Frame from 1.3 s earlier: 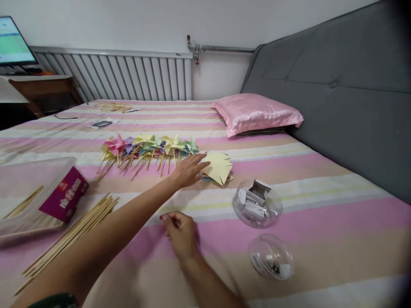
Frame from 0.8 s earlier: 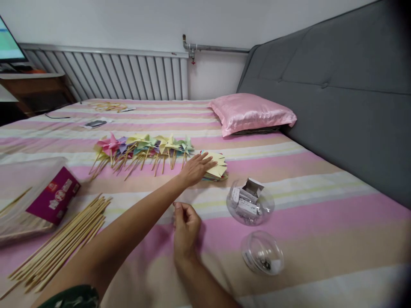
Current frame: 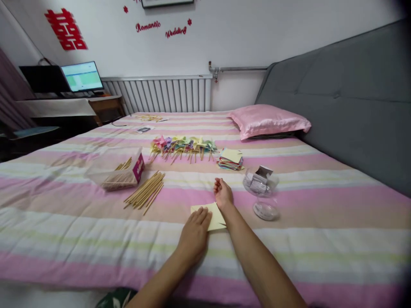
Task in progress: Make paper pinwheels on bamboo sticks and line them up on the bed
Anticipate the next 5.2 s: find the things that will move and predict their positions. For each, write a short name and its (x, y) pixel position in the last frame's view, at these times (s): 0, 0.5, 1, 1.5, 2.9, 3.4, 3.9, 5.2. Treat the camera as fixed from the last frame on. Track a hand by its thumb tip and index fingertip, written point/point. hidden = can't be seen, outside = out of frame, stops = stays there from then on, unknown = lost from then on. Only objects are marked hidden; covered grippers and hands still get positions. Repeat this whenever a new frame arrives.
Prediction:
pale yellow pinwheel paper: (211, 216) (211, 223) (212, 226) (213, 226) (205, 226) (206, 229) (207, 231) (210, 234)
left hand: (202, 230)/(212, 214) (226, 252)/(220, 222) (210, 249)/(199, 213) (200, 212)/(197, 208) (202, 223)/(205, 213) (203, 223)/(207, 217) (205, 225)/(209, 221) (210, 232)/(211, 227)
right hand: (221, 177)/(216, 180) (215, 219)/(214, 204) (216, 225)/(224, 210) (231, 220)/(230, 208) (220, 233)/(213, 229) (217, 242)/(214, 239) (214, 249)/(214, 244) (214, 236)/(222, 238)

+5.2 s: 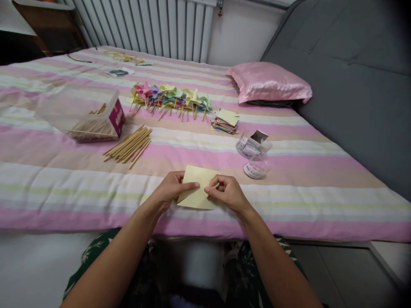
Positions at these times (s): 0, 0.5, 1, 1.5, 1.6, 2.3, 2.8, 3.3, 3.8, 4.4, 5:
pale yellow pinwheel paper: (200, 187) (200, 187) (201, 187) (198, 179) (198, 179) (205, 185) (203, 188) (203, 188) (204, 191) (191, 174) (193, 178)
left hand: (201, 185)/(201, 182) (201, 188)/(200, 182) (202, 188)/(201, 182) (202, 180)/(198, 172) (202, 180)/(198, 172) (196, 170)/(198, 179) (205, 189)/(201, 187) (203, 188)/(200, 187) (204, 192)/(202, 189) (191, 173)/(191, 170) (195, 177)/(195, 175)
right hand: (204, 188)/(211, 191) (205, 188)/(211, 188) (206, 186)/(211, 186) (204, 184)/(214, 162) (203, 184)/(206, 174) (210, 183)/(209, 183) (206, 187)/(206, 188) (206, 186)/(206, 187) (213, 178)/(213, 181) (209, 189)/(204, 181) (203, 192)/(200, 189)

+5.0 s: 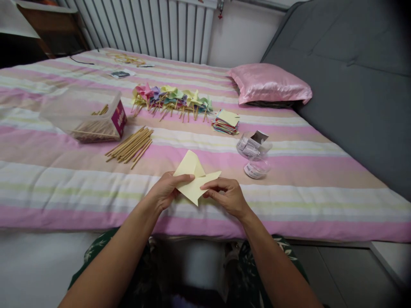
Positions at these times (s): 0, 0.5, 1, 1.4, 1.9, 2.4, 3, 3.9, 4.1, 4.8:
pale yellow pinwheel paper: (195, 178) (196, 179) (197, 179) (198, 179) (199, 179) (201, 180) (199, 179) (205, 180) (208, 182) (203, 190)
left hand: (196, 177)/(196, 175) (200, 179)/(199, 177) (202, 179)/(200, 178) (203, 180)/(201, 178) (204, 181)/(201, 180) (206, 181)/(203, 181) (203, 180)/(201, 179) (209, 181)/(207, 180) (206, 180)/(207, 183) (206, 186)/(206, 185)
right hand: (204, 192)/(201, 188) (206, 184)/(207, 187) (205, 185)/(208, 187) (206, 185)/(209, 187) (206, 184)/(209, 188) (207, 182)/(210, 190) (205, 183)/(210, 186) (209, 180)/(211, 180) (210, 181)/(212, 181) (206, 189)/(211, 191)

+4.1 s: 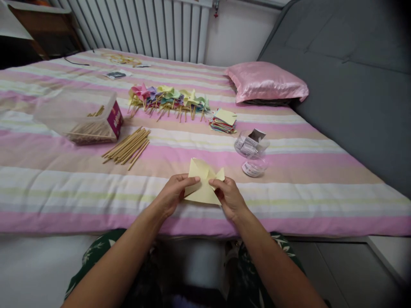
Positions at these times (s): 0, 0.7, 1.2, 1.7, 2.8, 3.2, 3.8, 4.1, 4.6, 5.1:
pale yellow pinwheel paper: (205, 181) (201, 190) (199, 188) (197, 188) (196, 185) (199, 184) (200, 185) (201, 185) (201, 185) (188, 175)
left hand: (203, 180)/(205, 182) (203, 186)/(203, 185) (201, 184)/(201, 180) (200, 183)/(200, 180) (200, 182)/(197, 177) (203, 182)/(200, 179) (204, 182)/(202, 178) (202, 182)/(200, 178) (201, 182)/(198, 177) (187, 171)/(185, 166)
right hand: (208, 181)/(209, 180) (204, 188)/(208, 190) (204, 185)/(212, 167) (205, 183)/(205, 182) (204, 184)/(210, 167) (204, 183)/(202, 181) (204, 183)/(202, 181) (206, 181)/(207, 182) (217, 172)/(217, 173) (200, 194)/(193, 185)

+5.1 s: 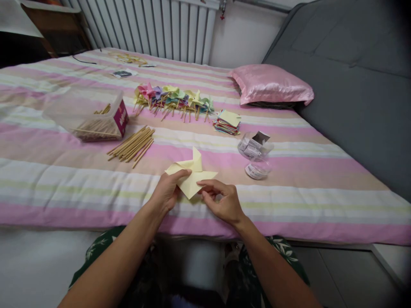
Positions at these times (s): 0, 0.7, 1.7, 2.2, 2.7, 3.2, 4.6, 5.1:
pale yellow pinwheel paper: (193, 175) (196, 175) (200, 175) (202, 176) (200, 175) (205, 179) (204, 205) (203, 197)
left hand: (192, 170)/(190, 166) (197, 174)/(195, 168) (202, 175)/(200, 173) (204, 178)/(201, 175) (201, 175)/(197, 173) (206, 181)/(202, 179) (205, 204)/(198, 209) (203, 195)/(201, 199)
right hand: (205, 193)/(198, 184) (203, 186)/(203, 187) (208, 181)/(209, 185) (207, 181)/(208, 186) (206, 183)/(211, 185) (209, 182)/(210, 182) (208, 204)/(214, 205) (207, 194)/(206, 186)

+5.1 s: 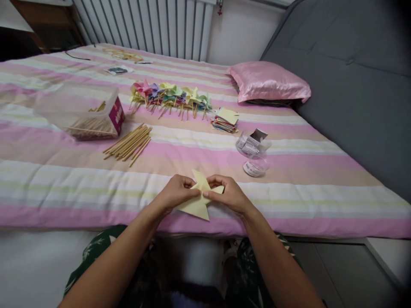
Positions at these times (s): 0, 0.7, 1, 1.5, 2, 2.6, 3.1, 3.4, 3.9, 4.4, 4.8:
pale yellow pinwheel paper: (200, 195) (188, 174) (191, 175) (195, 175) (198, 174) (199, 174) (199, 174) (199, 174) (199, 174) (191, 171) (193, 171)
left hand: (201, 193)/(198, 197) (190, 172)/(186, 175) (194, 173)/(188, 179) (197, 176)/(193, 181) (200, 176)/(197, 183) (200, 176)/(200, 183) (200, 176)/(200, 182) (201, 177)/(200, 182) (201, 177)/(200, 184) (189, 172)/(189, 176) (191, 173)/(190, 177)
right hand: (205, 192)/(204, 184) (192, 196)/(186, 186) (191, 193)/(190, 190) (201, 183)/(199, 187) (203, 182)/(203, 186) (202, 182)/(202, 185) (202, 181)/(201, 184) (201, 181)/(201, 185) (202, 181)/(202, 185) (237, 166)/(241, 158) (249, 172)/(250, 171)

